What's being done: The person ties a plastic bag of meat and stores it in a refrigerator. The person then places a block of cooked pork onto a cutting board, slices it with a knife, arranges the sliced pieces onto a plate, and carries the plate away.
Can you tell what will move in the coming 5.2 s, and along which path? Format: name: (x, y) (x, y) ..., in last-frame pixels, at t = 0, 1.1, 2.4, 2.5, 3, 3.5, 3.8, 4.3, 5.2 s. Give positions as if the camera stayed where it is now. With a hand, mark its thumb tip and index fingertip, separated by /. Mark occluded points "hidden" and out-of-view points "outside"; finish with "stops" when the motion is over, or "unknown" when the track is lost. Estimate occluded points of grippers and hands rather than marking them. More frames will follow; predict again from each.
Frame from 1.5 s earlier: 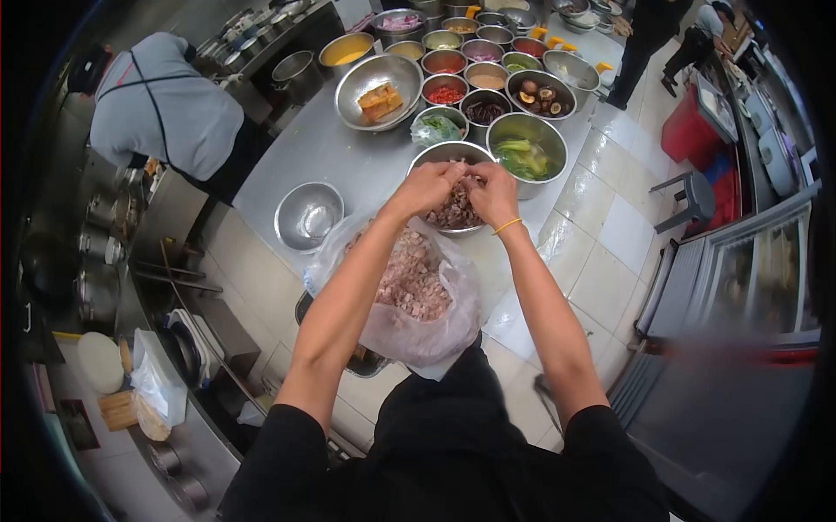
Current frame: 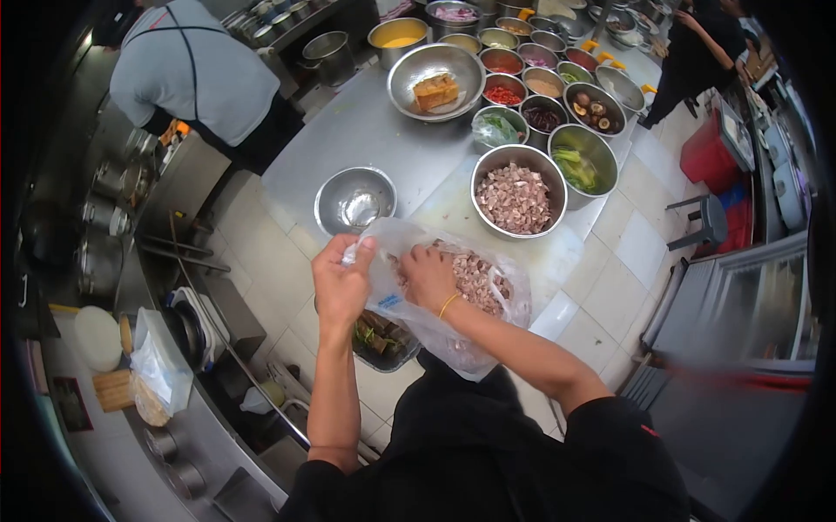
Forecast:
clear plastic bag of diced meat: (451, 298) (436, 296) (457, 287) (457, 287) (454, 298) (447, 311) (455, 316) (447, 317) (469, 300)
left hand: (373, 239)/(374, 249) (343, 243)/(344, 254) (369, 241)/(369, 251) (376, 240)/(377, 251) (396, 258)/(394, 264) (383, 292)/(383, 297) (403, 299)/(401, 303) (397, 304)/(396, 306) (403, 280)/(402, 287)
right hand: (402, 290)/(402, 264) (394, 283)/(385, 269) (500, 201)/(494, 179) (502, 193)/(500, 172) (451, 321)/(430, 287) (454, 328)/(427, 288) (452, 313)/(439, 277) (469, 331)/(461, 278) (509, 193)/(514, 167)

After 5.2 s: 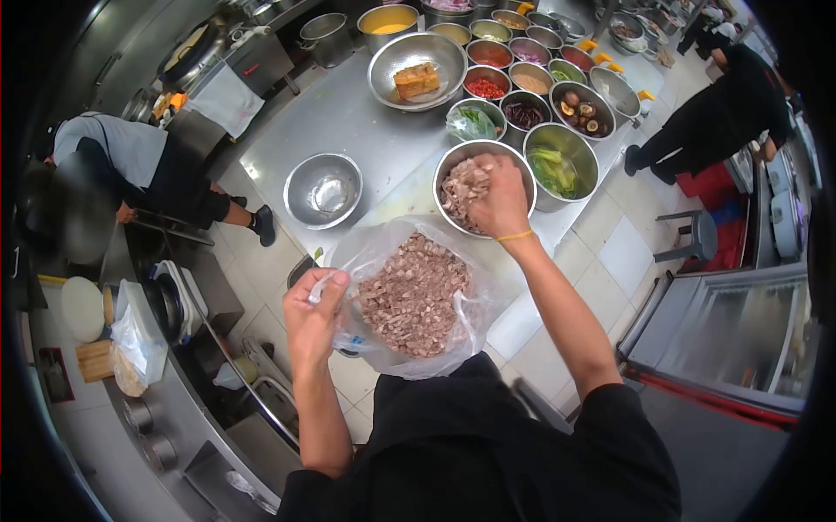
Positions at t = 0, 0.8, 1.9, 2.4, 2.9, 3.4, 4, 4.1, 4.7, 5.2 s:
clear plastic bag of diced meat: (413, 298) (419, 287) hidden hidden (454, 243) (521, 238) (451, 330) (463, 338) (417, 357) (439, 288)
steel pot of diced meat: (483, 188) (480, 191) (670, 165) (638, 105) hidden hidden hidden hidden hidden hidden
left hand: (342, 273)/(343, 279) (438, 291)/(425, 288) (454, 183)/(447, 185) (439, 162)/(437, 165) (468, 276)/(462, 281) (477, 208)/(434, 173) (378, 208)/(331, 176) (390, 136)/(361, 122) (396, 110)/(371, 111) (381, 359)/(380, 357)
right hand: (470, 191)/(476, 163) (512, 205)/(524, 209) (679, 175)/(679, 177) (644, 111)/(643, 112) (637, 162)/(635, 165) (613, 216)/(606, 200) (491, 289)/(483, 294) (495, 279)/(496, 283) (393, 291)/(439, 312) (510, 203)/(516, 208)

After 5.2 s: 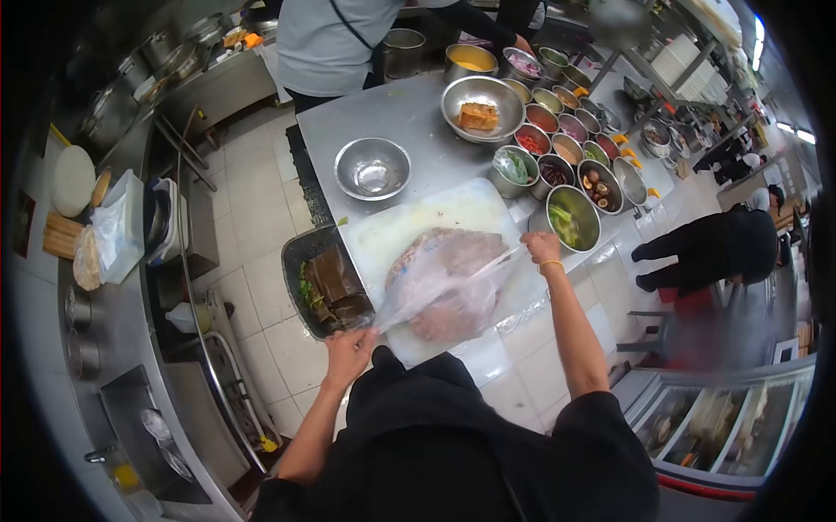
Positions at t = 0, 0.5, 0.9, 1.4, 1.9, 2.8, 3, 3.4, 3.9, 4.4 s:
clear plastic bag of diced meat: (447, 284) (472, 279) (457, 276) (452, 274) (443, 282) (440, 284) (447, 285) (445, 285) (440, 287) (445, 281)
left hand: (374, 330)/(371, 331) (436, 315)/(444, 318) (412, 299)/(428, 328) (439, 303)/(447, 318) (407, 306)/(404, 281) (359, 350)/(352, 331) (379, 309)/(371, 257) (447, 271)/(452, 270) (462, 266)/(452, 281) (417, 256)/(424, 253)
right hand: (524, 237)/(528, 242) (406, 301)/(416, 303) (424, 294)/(419, 295) (452, 292)/(448, 296) (495, 247)/(494, 235) (477, 209)/(483, 213) (450, 226)/(433, 230) (469, 209)/(459, 214) (458, 241)/(443, 215) (436, 269)/(441, 249)

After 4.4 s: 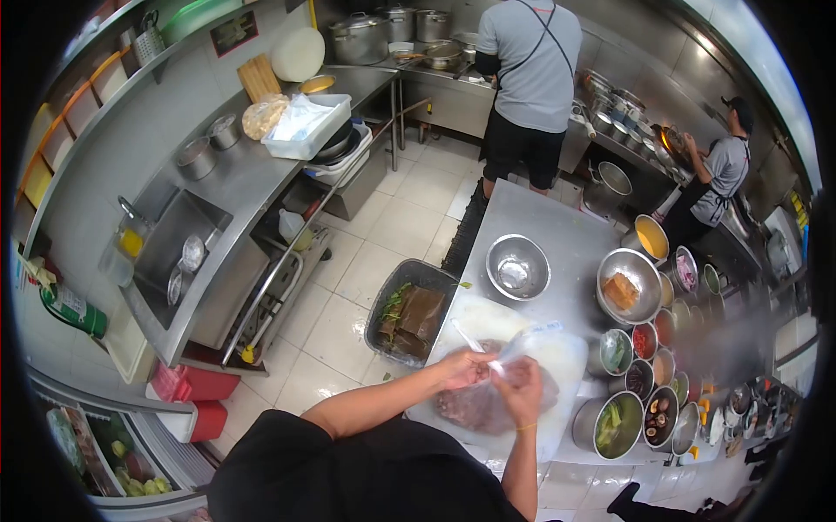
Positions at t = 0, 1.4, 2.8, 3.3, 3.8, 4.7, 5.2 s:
left hand: (492, 354)/(498, 357) (461, 393)/(464, 388) outside outside unknown

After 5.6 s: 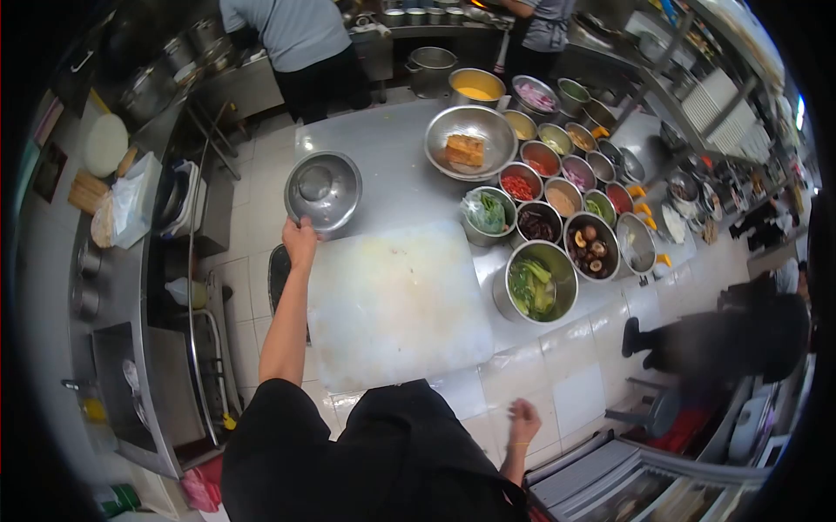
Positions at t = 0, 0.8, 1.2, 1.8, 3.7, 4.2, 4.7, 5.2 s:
empty steel mixing bowl: (323, 192) (625, 265) (647, 234) (717, 231) (723, 204) (723, 204) (723, 204) hidden
white square plate: hidden hidden hidden hidden hidden hidden (741, 224) (648, 340)
left hand: (309, 219)/(309, 219) (572, 266)/(568, 270) (611, 245)/(607, 249) (710, 220)/(707, 219) unknown
right hand: (519, 401)/(519, 398) (589, 286)/(602, 256) (659, 279)/(660, 267) (721, 266)/(715, 261) unknown

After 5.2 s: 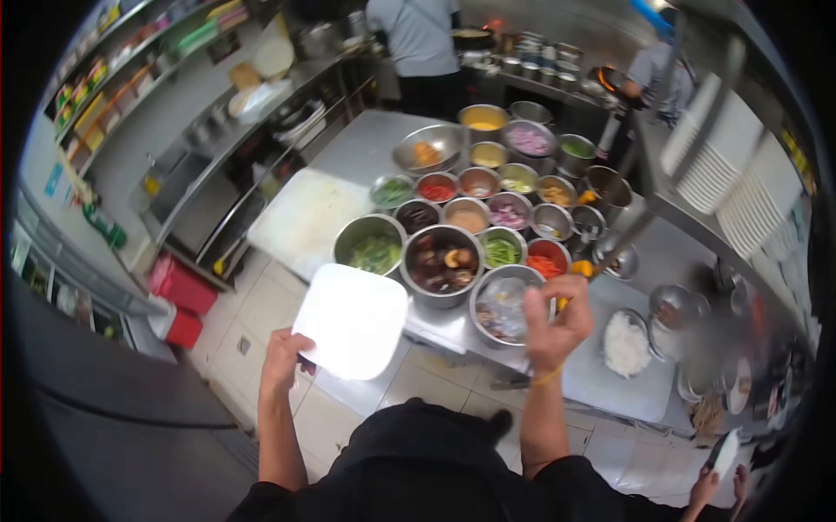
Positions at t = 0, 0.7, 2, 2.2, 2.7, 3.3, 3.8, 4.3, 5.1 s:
white square plate: (350, 321) (332, 173) (371, 163) stops
block of cooked pork: (425, 154) (425, 154) (425, 154) (421, 153) (386, 146) (306, 205) stops
yellow-handled knife: hidden hidden hidden hidden hidden (431, 238) (554, 363) (574, 345) (228, 149)
left hand: (310, 338)/(317, 346) (318, 191)/(319, 199) (226, 250)/(227, 254) (215, 280)/(216, 283) (214, 280)/(217, 285) (249, 212)/(249, 212) (283, 209)/(283, 206) (288, 209)/(288, 208) (257, 163)/(268, 165)
right hand: (528, 293)/(545, 295) (421, 195)/(428, 186) (308, 143)/(317, 133) (402, 146)/(416, 129) (376, 156)/(391, 143) (328, 201)/(329, 201) (550, 360)/(560, 368) (593, 331)/(591, 340) (237, 181)/(237, 171)

